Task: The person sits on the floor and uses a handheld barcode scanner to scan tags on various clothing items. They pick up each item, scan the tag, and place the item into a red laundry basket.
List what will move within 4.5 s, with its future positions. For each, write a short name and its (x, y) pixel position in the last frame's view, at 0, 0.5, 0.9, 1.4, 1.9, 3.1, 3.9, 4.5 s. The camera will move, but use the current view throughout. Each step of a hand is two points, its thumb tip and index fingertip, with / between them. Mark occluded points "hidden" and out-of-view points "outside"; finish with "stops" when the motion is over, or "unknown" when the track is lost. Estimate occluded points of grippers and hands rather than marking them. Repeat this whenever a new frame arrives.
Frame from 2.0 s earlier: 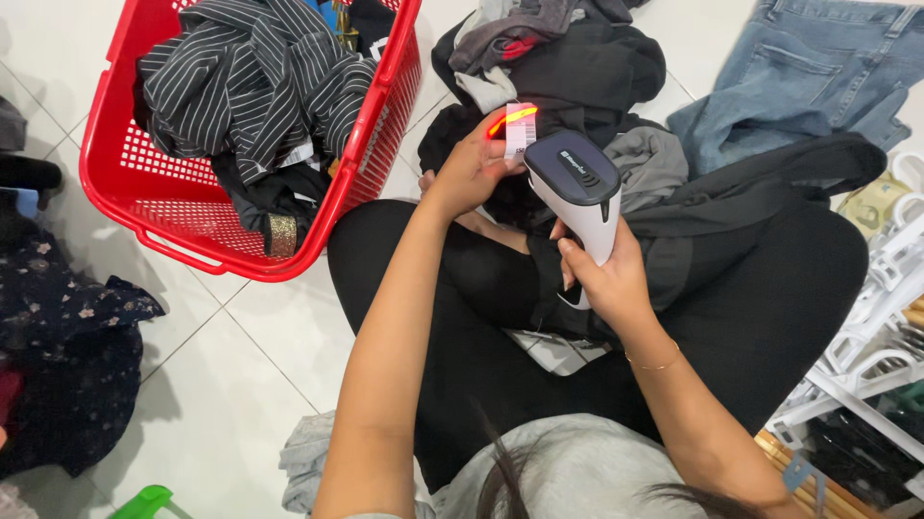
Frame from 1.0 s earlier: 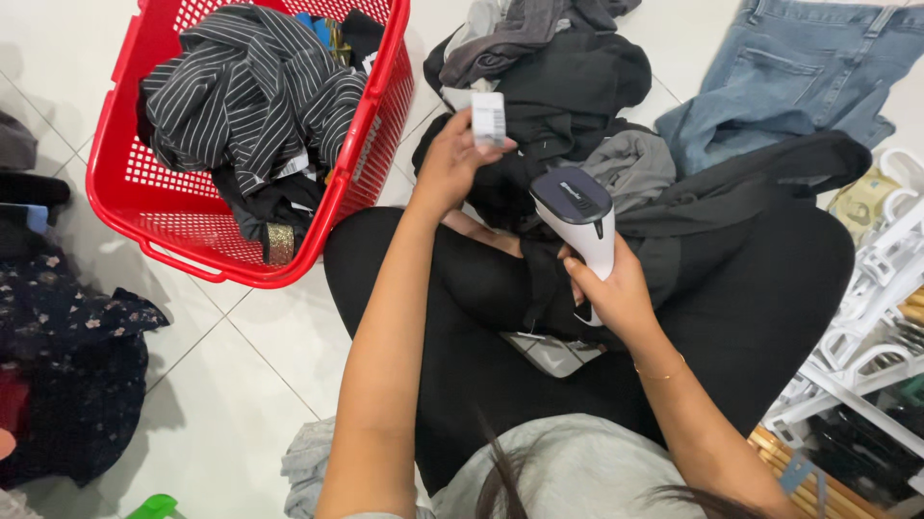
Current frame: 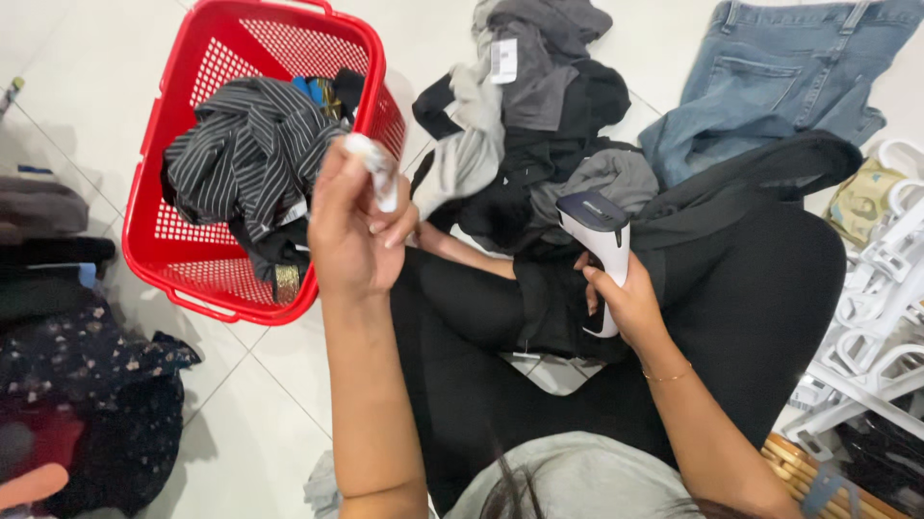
light grey garment: (465, 137) (459, 117) (447, 119) (53, 170) (266, 212) (227, 226) stops
purple-grey garment: (541, 58) (541, 58) (541, 58) (541, 58) (541, 58) (541, 58) (538, 54) (517, 58)
left hand: (357, 157)/(368, 157) (478, 138)/(413, 136) (441, 140)/(430, 134) outside (292, 229)/(268, 199) (312, 164)/(278, 148) (499, 88)/(491, 36) (503, 88)/(525, 47)
right hand: (584, 267)/(589, 256) (582, 264)/(586, 255) (579, 267)/(582, 257) (578, 270)/(575, 263) (571, 268)/(570, 256) (582, 269)/(579, 252) (585, 265)/(579, 246) (587, 261)/(580, 244)

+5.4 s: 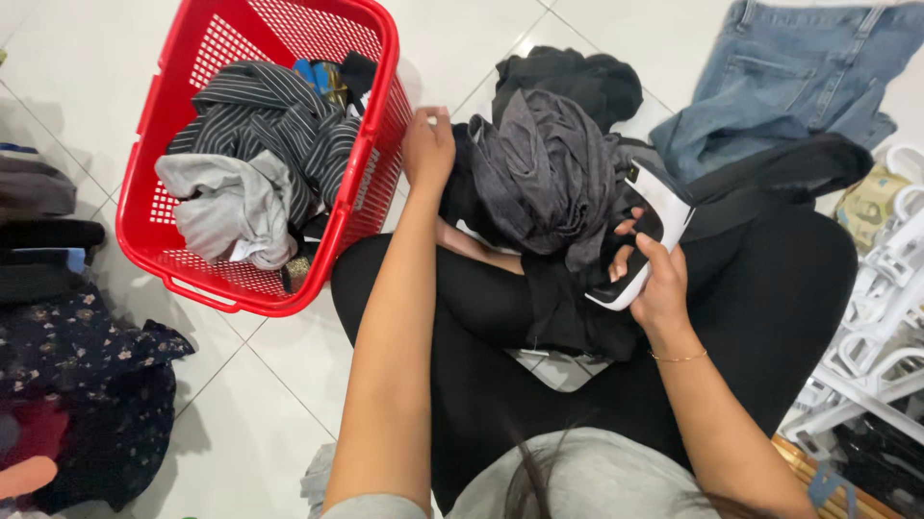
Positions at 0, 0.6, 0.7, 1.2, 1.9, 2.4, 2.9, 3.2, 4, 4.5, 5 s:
white and navy barcode scanner: (657, 223) (656, 236) (656, 233) (649, 234) (595, 244) (598, 247) (617, 249) (639, 240) (679, 238) (673, 231) (663, 237)
purple-grey garment: (546, 173) (549, 178) (548, 176) (543, 179) (546, 150) (552, 147) (556, 167) (545, 176) (528, 193) (310, 116) (322, 71)
left hand: (441, 110)/(438, 113) (499, 128)/(484, 122) (493, 126)/(479, 119) (497, 128)/(497, 121) (530, 185)/(527, 164) (526, 182)/(527, 155) (507, 178)/(500, 150) (467, 164)/(455, 148) (513, 230)/(508, 195) (268, 127)/(189, 94) (372, 143)/(315, 101)
right hand: (639, 235)/(633, 214) (637, 247)/(630, 222) (636, 247)/(629, 223) (628, 252)/(626, 228) (574, 287)/(604, 249) (580, 286)/(602, 256) (597, 282)/(611, 266) (614, 261)/(621, 246) (653, 248)/(653, 230) (647, 248)/(652, 229) (635, 250)/(643, 231)

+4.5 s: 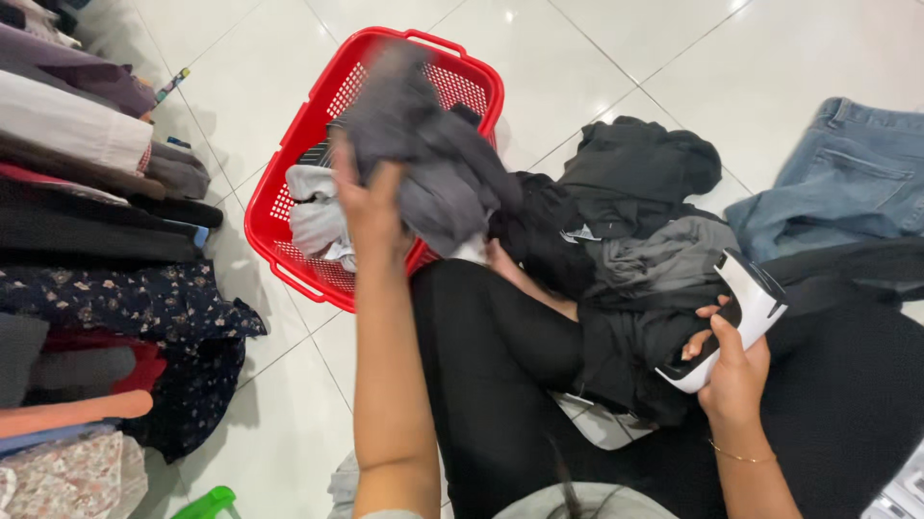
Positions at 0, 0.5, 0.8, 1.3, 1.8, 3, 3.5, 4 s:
white and navy barcode scanner: (745, 306) (734, 310) (733, 308) (736, 308) (736, 309) (642, 294) (632, 293) (638, 301)
purple-grey garment: (426, 151) (443, 116) stops
small black garment: (541, 231) (541, 231) (523, 212) (566, 238) (544, 240) (522, 219) stops
left hand: (398, 155)/(342, 123) (468, 180)/(432, 140) (570, 235)/(579, 219) (548, 210)/(556, 186) (535, 238)/(530, 221) (569, 220)/(576, 221) stops
right hand: (715, 318)/(723, 301) (702, 318)/(712, 301) (703, 318)/(709, 300) (708, 318)/(711, 299) (710, 320)/(714, 300) (622, 337)/(642, 317) (616, 332)/(631, 320) (621, 340)/(640, 329)

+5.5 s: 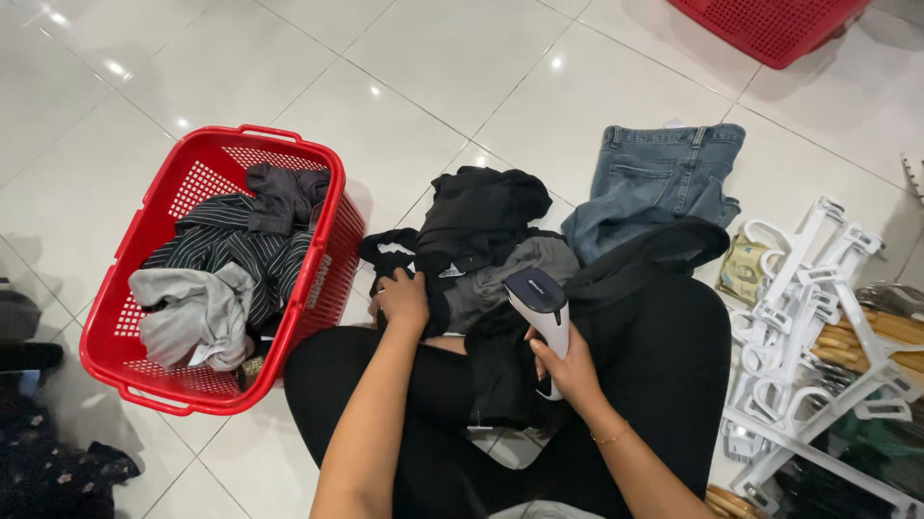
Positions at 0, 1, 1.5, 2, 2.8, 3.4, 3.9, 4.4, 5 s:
white and navy barcode scanner: (543, 313) (555, 313) (556, 313) (559, 310) (560, 310) (526, 320) (527, 323) (533, 313) (527, 308)
small black garment: (411, 274) (251, 206) stops
charcoal garment with straps: (474, 223) (474, 223) (474, 223) (470, 226) (455, 227) (444, 212) (428, 226) (445, 221) (464, 222)
left hand: (419, 307)/(420, 279) (296, 239)/(279, 218) (300, 243)/(283, 236) (445, 286)/(447, 274) (392, 222)/(407, 214) (449, 260)/(455, 244) (396, 225)/(383, 214) (391, 193)/(360, 183) (419, 204)/(432, 235)
right hand: (531, 340)/(532, 333) (540, 338)/(541, 330) (540, 336)/(542, 323) (544, 333)/(545, 315) (545, 330)/(546, 315) (514, 351)/(517, 341) (515, 356)/(520, 340) (519, 344)/(520, 341) (515, 337)/(515, 333)

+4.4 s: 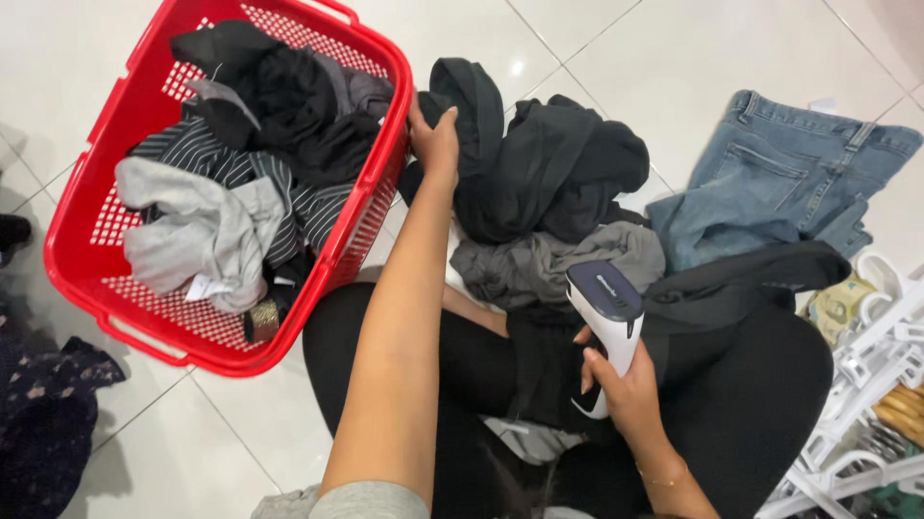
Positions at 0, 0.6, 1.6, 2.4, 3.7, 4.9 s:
white and navy barcode scanner: (609, 316) (599, 304) (604, 303) (627, 316) (574, 296) (585, 303)
charcoal garment with straps: (505, 159) (531, 163) (529, 153) (527, 168) (527, 168) (528, 183)
left hand: (452, 109)/(414, 86) (484, 133)/(488, 173) (502, 136)/(499, 133) (530, 210)/(535, 216) (545, 217)/(546, 211) (436, 198)/(450, 201)
right hand: (586, 349)/(583, 341) (578, 336)/(577, 328) (583, 335)/(581, 325) (602, 343)/(608, 328) (554, 342)/(579, 312) (567, 346)/(592, 320)

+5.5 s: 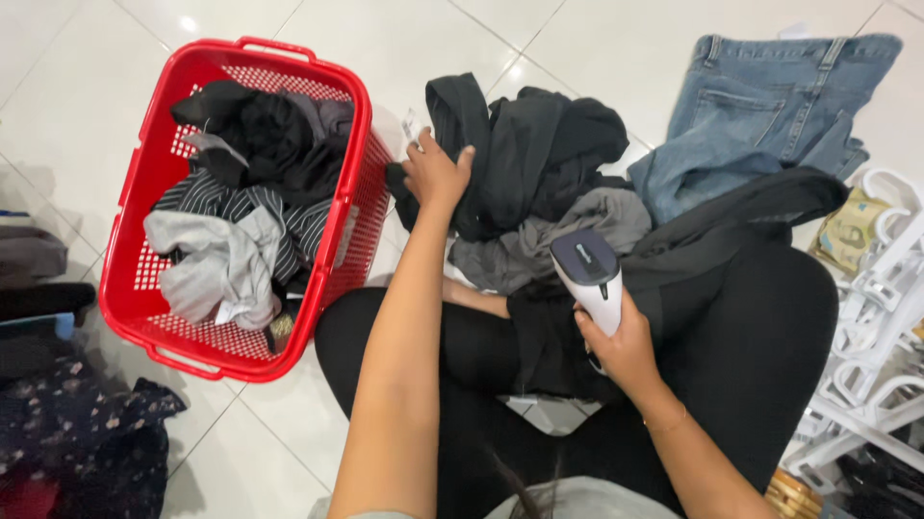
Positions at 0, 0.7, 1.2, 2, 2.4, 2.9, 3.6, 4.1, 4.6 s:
charcoal garment with straps: (498, 156) (485, 137) (167, 170) (155, 269) (155, 269) (144, 235) (112, 288) stops
black long-sleeved garment: (595, 136) (595, 136) (595, 136) (595, 136) (521, 160) (472, 182) (490, 164) (488, 158) (449, 154)
left hand: (471, 152)/(426, 131) (474, 139)/(460, 115) (129, 147)/(82, 72) (370, 222)/(398, 157) (287, 193)/(302, 169) (83, 217)/(80, 190) (358, 171)/(355, 123) (319, 99)/(327, 98) outside

